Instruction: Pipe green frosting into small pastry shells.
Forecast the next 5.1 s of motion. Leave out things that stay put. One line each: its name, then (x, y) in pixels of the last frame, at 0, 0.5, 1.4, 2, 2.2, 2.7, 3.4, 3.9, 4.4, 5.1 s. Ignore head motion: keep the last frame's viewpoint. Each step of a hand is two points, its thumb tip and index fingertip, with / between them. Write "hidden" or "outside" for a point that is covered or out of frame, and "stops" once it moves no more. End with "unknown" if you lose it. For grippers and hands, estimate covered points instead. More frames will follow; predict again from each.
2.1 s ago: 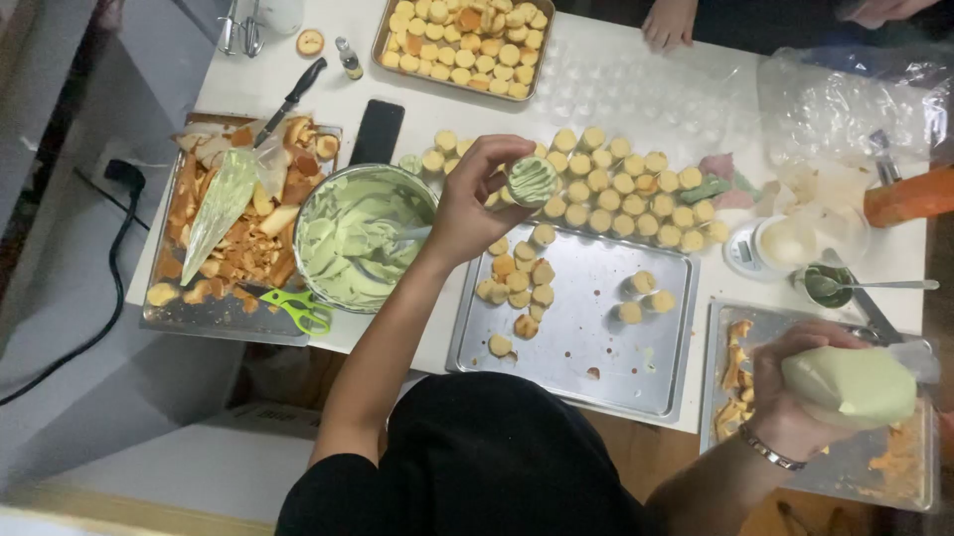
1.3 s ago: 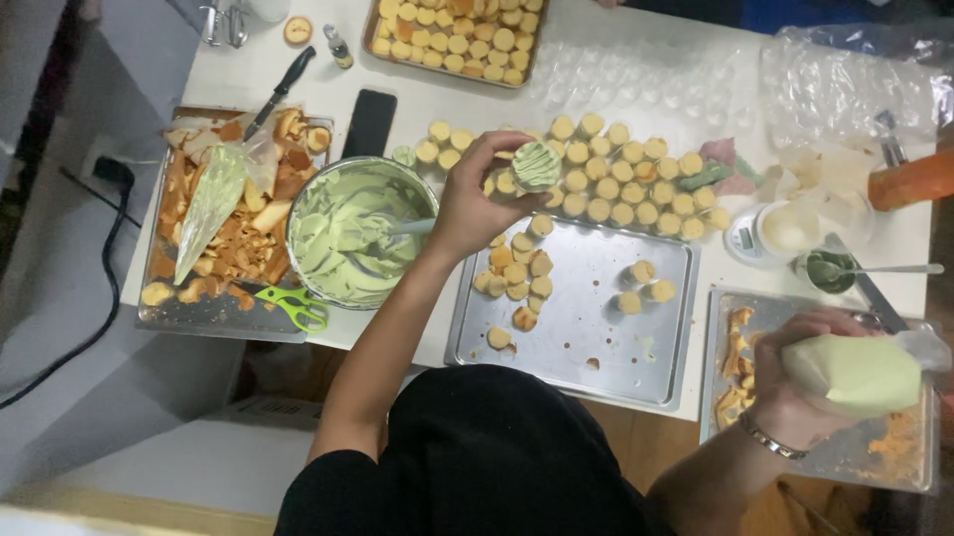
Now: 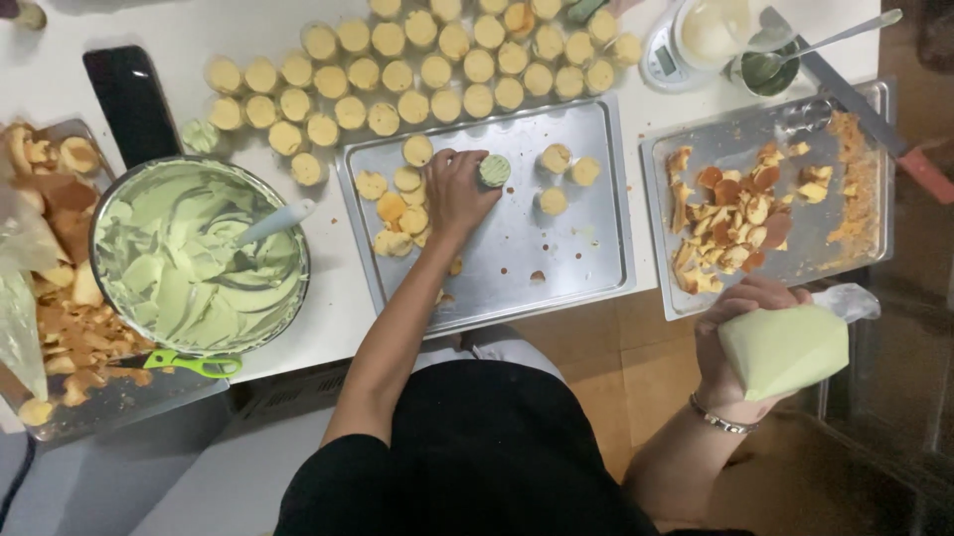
full piping bag of green frosting: (784, 350) (783, 351) (801, 329) (802, 336) (802, 334) (780, 321) (735, 304) (394, 273) (273, 345) (359, 355)
small clear cake cup: (493, 171) (491, 174) (445, 261) (419, 374) (405, 406) (481, 223) (481, 178) (395, 177) stops
left hand: (497, 187)/(486, 156) (492, 190)/(481, 160) (496, 190)/(458, 149) (503, 232)/(470, 190) (505, 242)/(472, 193) (505, 197)/(486, 159) (512, 180)/(479, 147) (482, 317)/(477, 299) (417, 345)/(417, 330) (339, 374)/(386, 334)
right hand: (808, 292)/(796, 322) (809, 293)/(800, 323) (832, 289)/(809, 295) (831, 284)/(811, 299) (841, 283)/(811, 300) (826, 307)/(803, 269) (801, 296)/(772, 263) (453, 237)/(435, 235) (282, 352)/(305, 330) (373, 401)/(384, 387)

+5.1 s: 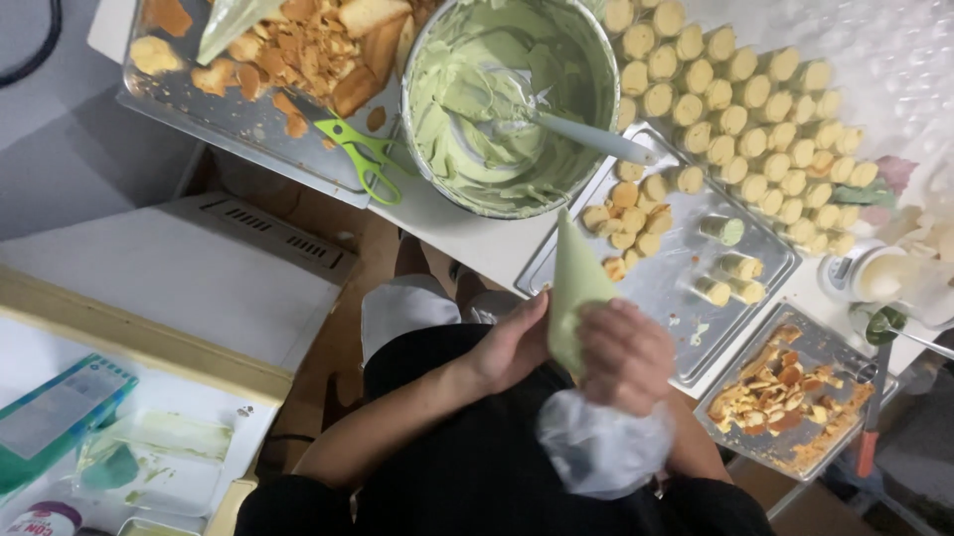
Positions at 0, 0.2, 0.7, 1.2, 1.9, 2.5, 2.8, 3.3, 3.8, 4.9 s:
full piping bag of green frosting: (578, 298) (552, 275) (512, 264) (312, 244) (273, 202) (271, 192) (274, 200) (278, 200) (298, 214) (838, 355)
green-handled scissors: (355, 152) (355, 152) (355, 152) (355, 152) (406, 170) (406, 175) (405, 174) (408, 177) (378, 138) (394, 141)
left hand: (540, 295)/(591, 297) (544, 298)/(563, 266) (514, 296)/(522, 238) (288, 283)/(340, 237) (259, 233)/(285, 189) (258, 218)/(290, 175) (262, 224)/(295, 180) (261, 222)/(294, 182) (277, 257)/(318, 198) (851, 439)/(903, 350)
right hand: (574, 345)/(588, 341) (528, 369)/(542, 354) (504, 342)/(487, 355) (435, 230)/(410, 182) (416, 199)/(404, 166) (421, 209)/(407, 176) (422, 206)/(408, 177) (426, 210)/(411, 184) (401, 178)/(402, 136) (716, 267)/(784, 264)

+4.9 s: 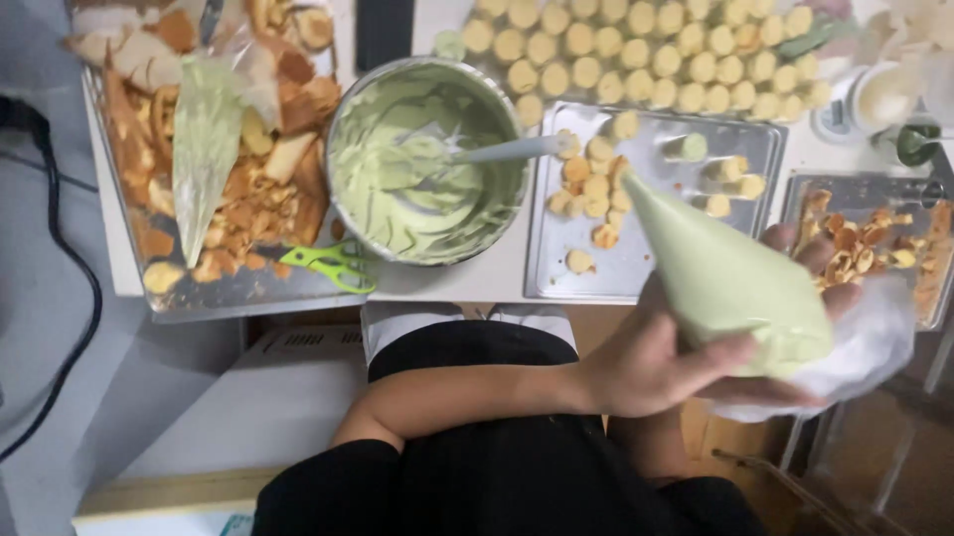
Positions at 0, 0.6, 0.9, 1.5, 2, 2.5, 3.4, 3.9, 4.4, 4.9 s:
full piping bag of green frosting: (730, 286) (860, 238) (861, 237) (863, 262) (869, 273) (879, 281) (884, 300) (898, 295) (892, 315) (930, 296)
small clear cake cup: (622, 128) (622, 128) (635, 146) (812, 183) (811, 201) (806, 212) (807, 217) (812, 223) (815, 223) (824, 227)
left hand: (787, 349)/(797, 241) (598, 170)/(577, 139) (622, 169)/(606, 139) (743, 237)/(760, 180) (745, 251)/(759, 195) (738, 264)/(754, 205) (733, 270)/(755, 212) (742, 267)/(757, 217) (733, 275)/(755, 217) (751, 270)/(766, 224)
right hand: (585, 271)/(642, 234) (918, 234)/(924, 221) (947, 229)/(940, 233) outside outside outside outside outside outside outside

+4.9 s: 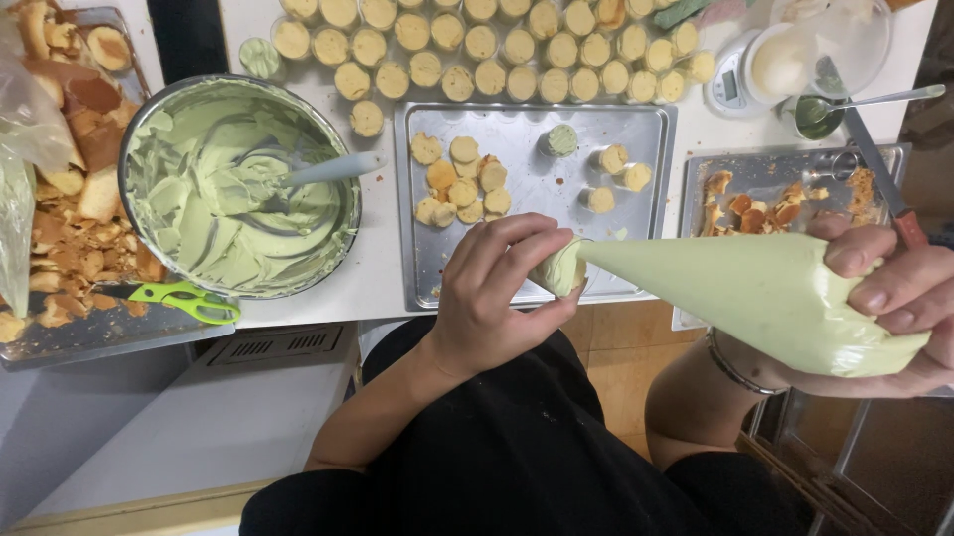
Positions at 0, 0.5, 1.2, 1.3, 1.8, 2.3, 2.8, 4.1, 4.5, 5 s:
full piping bag of green frosting: (775, 296) (767, 322) (779, 328) (779, 335) (788, 335) (839, 344) (844, 304) (824, 302) (825, 293) (832, 296)
small clear cake cup: (560, 264) (560, 259) (561, 266) (559, 266) (563, 275) (560, 278) (554, 241) (494, 153) (495, 144) (526, 104)
left hand: (574, 280)/(566, 235) (560, 285)/(558, 230) (564, 288)/(562, 234) (563, 290)/(561, 236) (566, 301)/(567, 247) (573, 309)/(560, 246) (559, 291)/(567, 196) (509, 182)/(494, 128) (511, 169)/(489, 127) (530, 121)/(524, 85)
right hand: (869, 357)/(881, 317) outside/(880, 342) (816, 403)/(901, 367) (856, 412)/(894, 367) (833, 413)/(904, 372) outside/(926, 331) (888, 268)/(872, 275) (872, 285)/(865, 281) (871, 277)/(866, 274) (875, 288)/(868, 280)

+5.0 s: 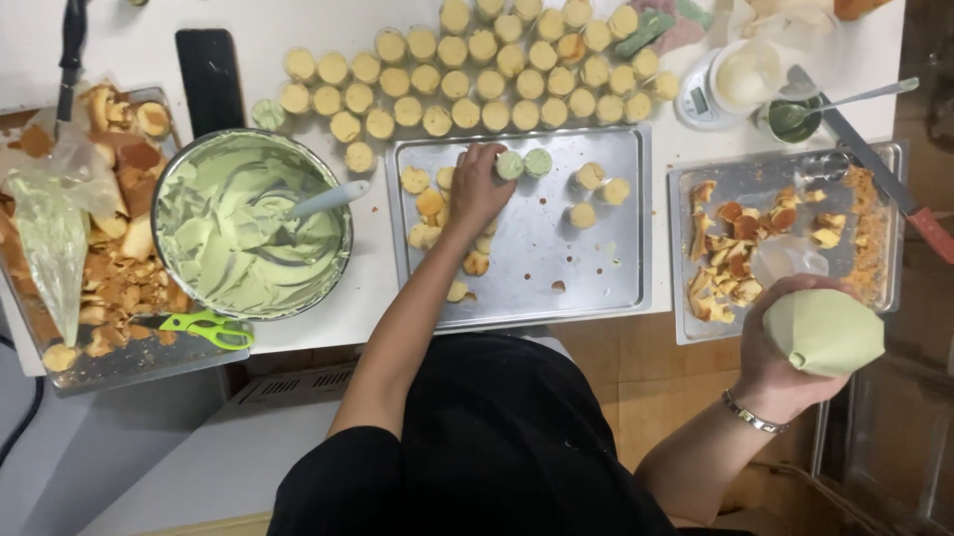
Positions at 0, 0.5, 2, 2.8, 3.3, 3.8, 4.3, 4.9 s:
full piping bag of green frosting: (823, 331) (839, 347) (848, 343) (819, 365) (832, 381) (846, 376) (819, 353) (818, 321)
small clear cake cup: (508, 165) (495, 159) (575, 265) (508, 187) (508, 181) (510, 179) (521, 192) (521, 192)
small clear cake cup: (580, 216) (580, 216) (580, 216) (580, 216) (580, 216) (580, 216) (580, 216) (632, 277)
left hand: (513, 180)/(504, 150) (506, 173)/(487, 140) (588, 287)/(550, 210) (520, 202)/(497, 163) (510, 189)/(499, 162) (515, 196)/(498, 152) (593, 239)/(586, 202) (631, 297)/(622, 252)
right hand: (867, 320)/(855, 313) (884, 336)/(870, 324) (901, 333)/(895, 319) (886, 358)/(880, 351) (890, 381)/(877, 383) (888, 365)/(881, 373) (878, 344)/(869, 323) (934, 309)/(895, 337)

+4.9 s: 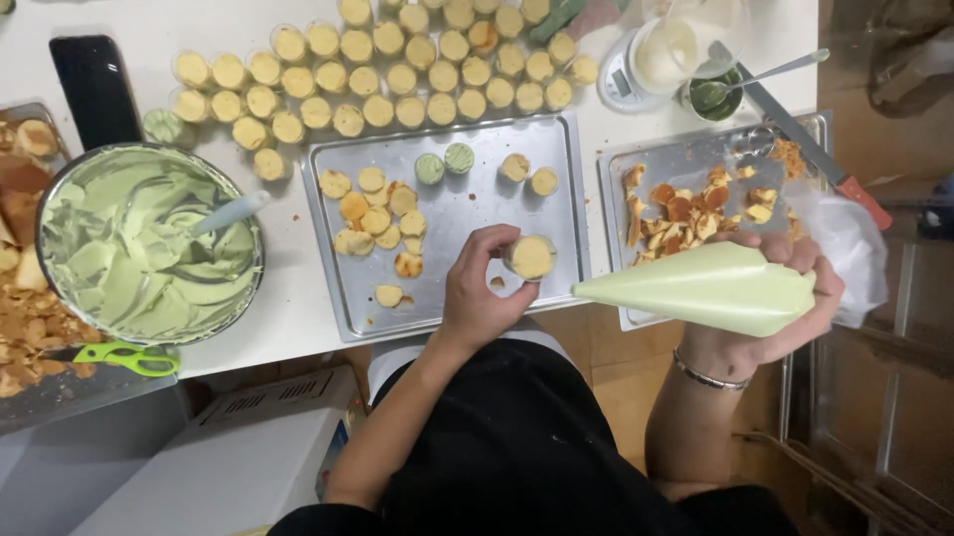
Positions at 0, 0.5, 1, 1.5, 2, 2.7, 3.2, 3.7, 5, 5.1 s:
full piping bag of green frosting: (715, 287) (642, 329) (612, 354) (693, 328) (687, 337) (709, 331) (709, 338) (702, 241) (562, 173) (563, 174)
small clear cake cup: (529, 258) (450, 297) (415, 297) (475, 305) (484, 297) (486, 308) (490, 303) (483, 245) (506, 234) (506, 234)
left hand: (532, 279)/(516, 233) (453, 323)/(434, 272) (430, 319)/(405, 272) (481, 327)/(462, 278) (491, 320)/(474, 274) (491, 330)/(474, 284) (493, 327)/(476, 277) (496, 264)/(482, 228) (520, 200)/(510, 166) (519, 200)/(509, 165)
right hand: (820, 266)/(783, 297) (800, 333)/(728, 343) (780, 371)/(699, 378) (900, 356)/(800, 342) (866, 347)/(794, 358) (915, 362)/(816, 344) (907, 354)/(823, 351) (813, 244)/(770, 226) (617, 155)/(599, 159) (618, 157)/(601, 161)

